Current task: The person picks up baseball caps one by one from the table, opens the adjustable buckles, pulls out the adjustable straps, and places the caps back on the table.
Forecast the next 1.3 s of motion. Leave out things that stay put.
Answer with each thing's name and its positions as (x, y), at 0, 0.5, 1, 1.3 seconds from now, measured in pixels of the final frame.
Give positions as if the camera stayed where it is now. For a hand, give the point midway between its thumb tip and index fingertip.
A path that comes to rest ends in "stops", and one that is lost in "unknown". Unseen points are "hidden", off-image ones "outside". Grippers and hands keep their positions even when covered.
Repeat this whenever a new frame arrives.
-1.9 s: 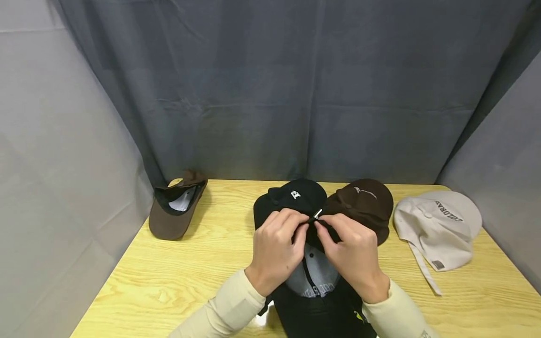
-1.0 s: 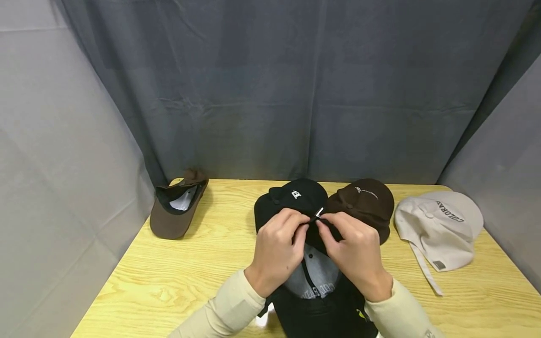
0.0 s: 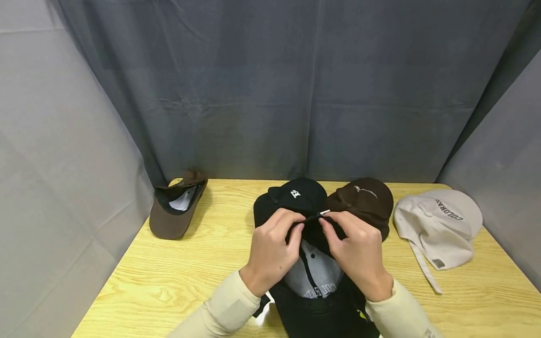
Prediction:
right hand: (329, 217) (320, 226) (323, 229) unknown

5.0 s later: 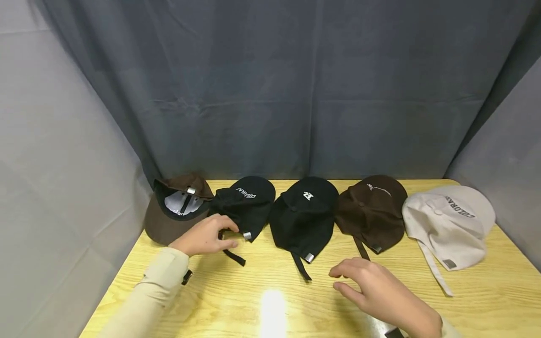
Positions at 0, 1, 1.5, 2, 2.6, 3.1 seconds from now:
brown cap with Colorado lettering: (178, 207) (181, 210) (182, 210) (178, 213) (169, 228) (196, 214)
left hand: (245, 236) (190, 193) (203, 190) (196, 188) (183, 185) (192, 181)
right hand: (337, 279) (345, 277) (347, 274) (346, 283) (342, 287) (342, 291)

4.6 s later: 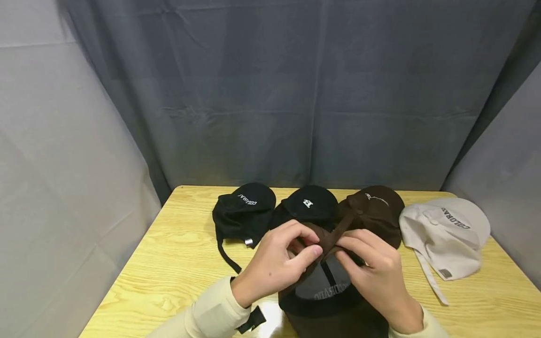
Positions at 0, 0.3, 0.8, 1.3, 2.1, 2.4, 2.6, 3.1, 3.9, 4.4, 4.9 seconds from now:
left hand: (327, 246) (329, 248) (332, 248) (336, 244) (333, 230) (335, 234) (335, 244) (334, 246) (335, 243) (329, 246) (328, 243)

